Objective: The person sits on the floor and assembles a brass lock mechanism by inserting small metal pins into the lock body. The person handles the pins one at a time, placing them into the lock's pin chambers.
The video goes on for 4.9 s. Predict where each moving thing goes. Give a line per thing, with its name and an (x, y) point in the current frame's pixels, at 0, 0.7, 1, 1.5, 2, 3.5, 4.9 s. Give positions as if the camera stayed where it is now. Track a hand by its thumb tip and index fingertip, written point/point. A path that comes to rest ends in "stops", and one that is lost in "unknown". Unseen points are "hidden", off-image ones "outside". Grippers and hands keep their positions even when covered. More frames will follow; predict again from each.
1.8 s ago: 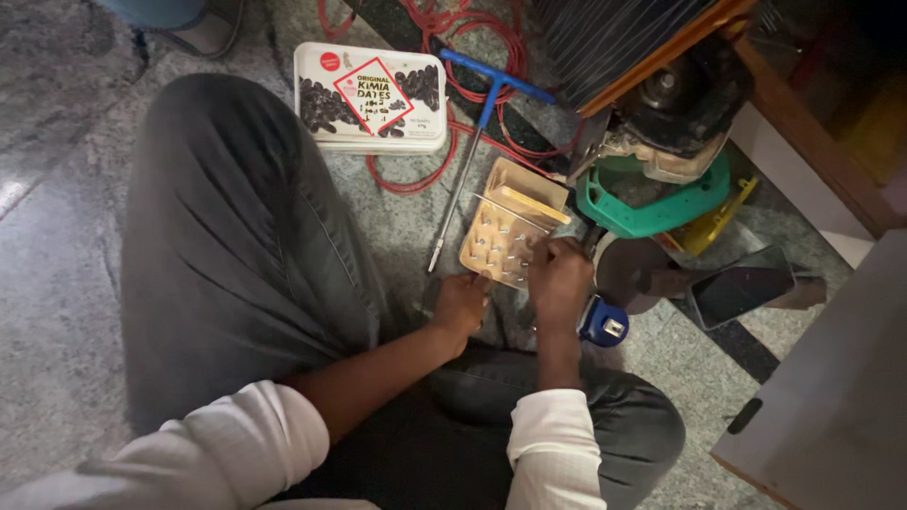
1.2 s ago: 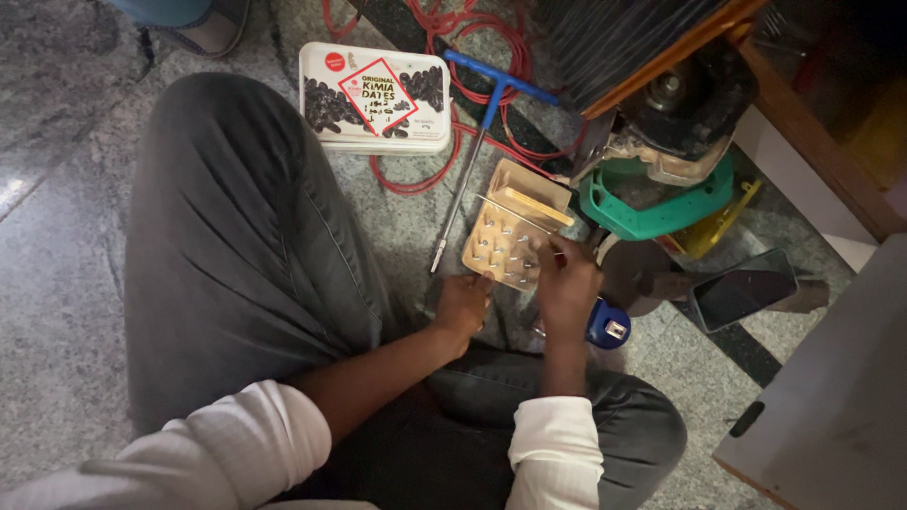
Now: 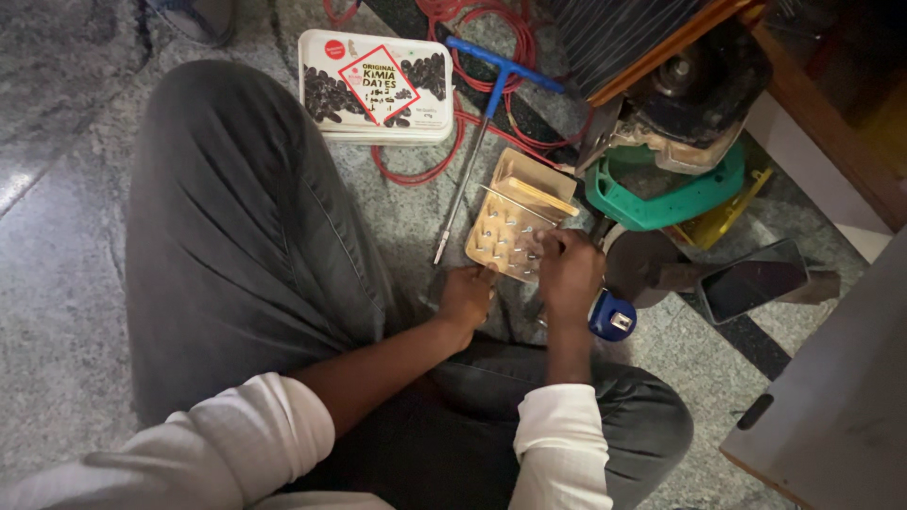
wooden-handled chisel: hidden hidden hidden hidden hidden (547, 305) (630, 308)
left hand: (496, 266)/(497, 289) (496, 267)/(499, 289) (496, 266)/(498, 290) (497, 265)/(497, 288) (499, 267)/(500, 289) (495, 267)/(498, 285) (537, 182)/(535, 172)
right hand: (545, 235)/(551, 235) (546, 231)/(553, 245) (549, 230)/(552, 233) (544, 237)/(550, 238) (552, 232)/(554, 244) (562, 254)/(572, 234) (630, 322)/(616, 307)

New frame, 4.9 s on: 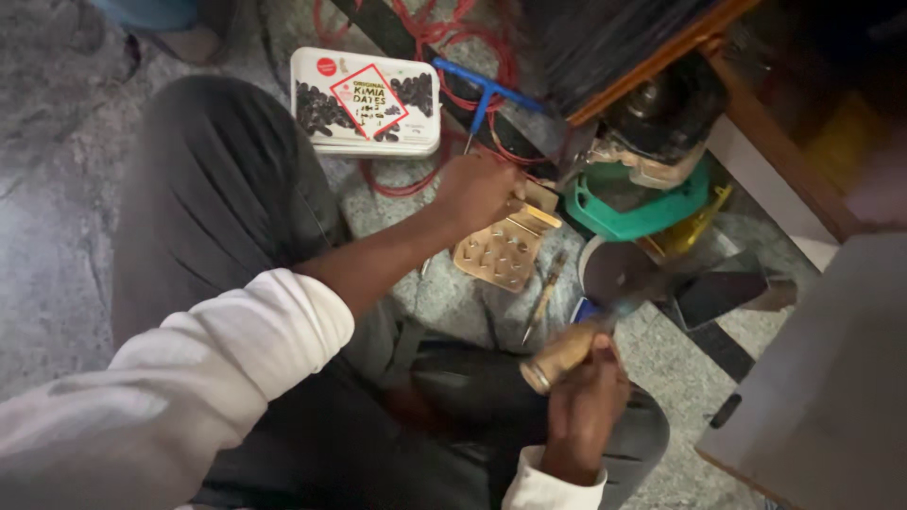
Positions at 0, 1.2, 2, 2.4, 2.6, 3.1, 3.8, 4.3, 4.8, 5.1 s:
wooden-handled chisel: (602, 326) (585, 263) (604, 279) (567, 317) (537, 304) (533, 291) stops
left hand: (515, 206)/(513, 197) (514, 197)/(507, 190) (507, 200)/(497, 191) (507, 203)/(504, 198) (514, 207)/(507, 196) (504, 206)/(509, 188) (498, 203)/(505, 195) (497, 204)/(503, 199) (498, 203)/(502, 197) (476, 186)/(480, 195)
right hand: (603, 339)/(590, 325) (548, 262)/(571, 278) (564, 276)/(601, 274) (561, 315)/(566, 315) (535, 296)/(549, 302) (523, 243)/(531, 239) (517, 245)/(517, 243) (515, 247)/(516, 245) (524, 253)/(522, 236) (563, 266)/(567, 261)

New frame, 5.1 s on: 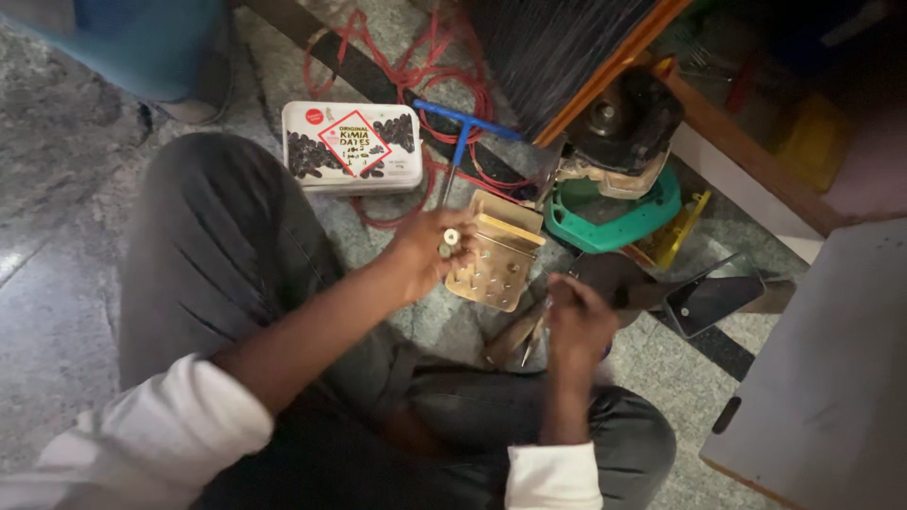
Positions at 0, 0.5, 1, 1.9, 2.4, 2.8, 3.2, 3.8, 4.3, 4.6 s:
small round metal washer: (451, 237) (484, 292) (458, 312) hidden hidden hidden hidden hidden hidden hidden
left hand: (465, 213)/(471, 221) (479, 292)/(490, 283) (479, 289)/(492, 288) (494, 306)/(493, 327) (502, 216)/(499, 222) (515, 200)/(509, 190) (501, 210)/(501, 208) (508, 215)/(496, 205) stops
right hand: (557, 283)/(561, 278) (515, 313)/(517, 299) (506, 316)/(509, 302) (493, 324)/(496, 305) (539, 272)/(541, 261) (530, 259)/(536, 247) (521, 255)/(524, 247) (520, 251)/(520, 250) stops

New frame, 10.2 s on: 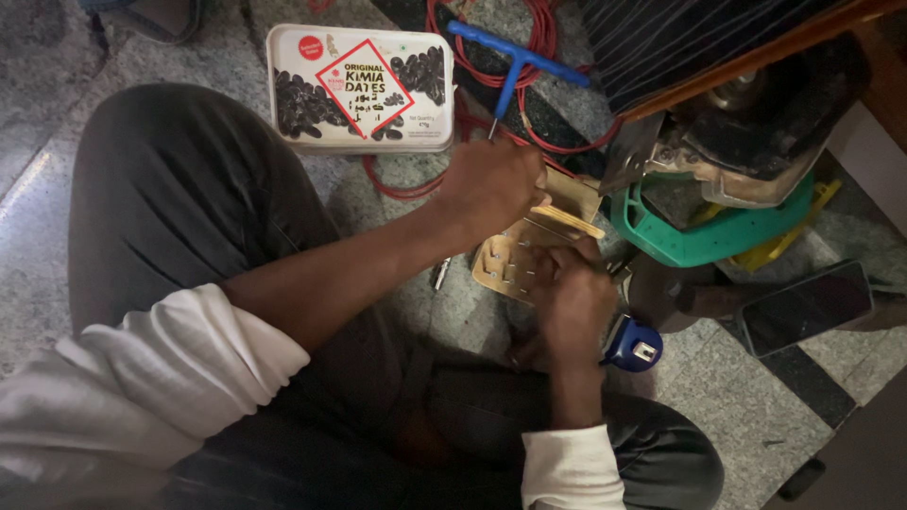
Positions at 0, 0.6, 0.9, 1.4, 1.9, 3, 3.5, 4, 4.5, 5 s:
small metal pin: hidden hidden hidden hidden hidden hidden (548, 352) (520, 347) (513, 349) (508, 352)
left hand: (547, 201)/(529, 183) (546, 201)/(528, 183) (547, 203)/(529, 185) (546, 202)/(528, 183) (546, 203)/(530, 192) (535, 191)/(539, 202) (489, 327)/(506, 314) (492, 335)/(507, 318) (492, 340)/(507, 332) (496, 345)/(508, 339)
right hand: (544, 252)/(544, 250) (540, 249)/(546, 253) (542, 246)/(550, 255) (540, 242)/(547, 253) (588, 264)/(590, 270) (579, 291)/(583, 283) (566, 368)/(558, 350) (527, 367)/(526, 350) (520, 364)/(517, 351) (516, 368)/(513, 353)

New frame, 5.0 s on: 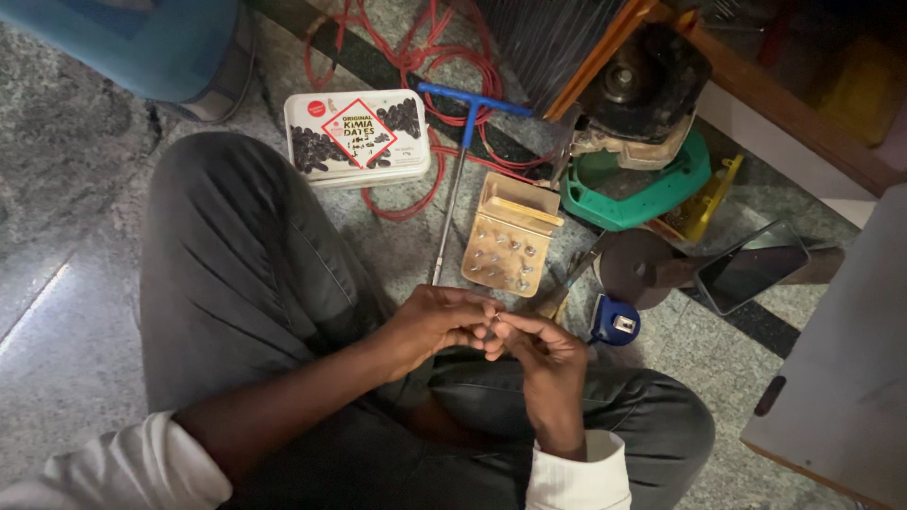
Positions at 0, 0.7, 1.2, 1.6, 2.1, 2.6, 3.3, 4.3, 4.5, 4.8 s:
small metal pin: (496, 317) (558, 270) hidden hidden hidden hidden hidden hidden hidden hidden
left hand: (483, 311)/(496, 309) (481, 220)/(478, 238) (512, 195)/(503, 171) (517, 193)/(505, 176) (515, 193)/(503, 177) (514, 195)/(502, 181) stops
right hand: (504, 328)/(500, 317) (568, 287)/(568, 278) (534, 251)/(534, 243) (529, 251)/(530, 244) (527, 253)/(529, 249) (525, 255)/(529, 252) (523, 253)/(526, 239) (519, 259)/(518, 243) (520, 258)/(518, 247) (522, 255)/(520, 250)

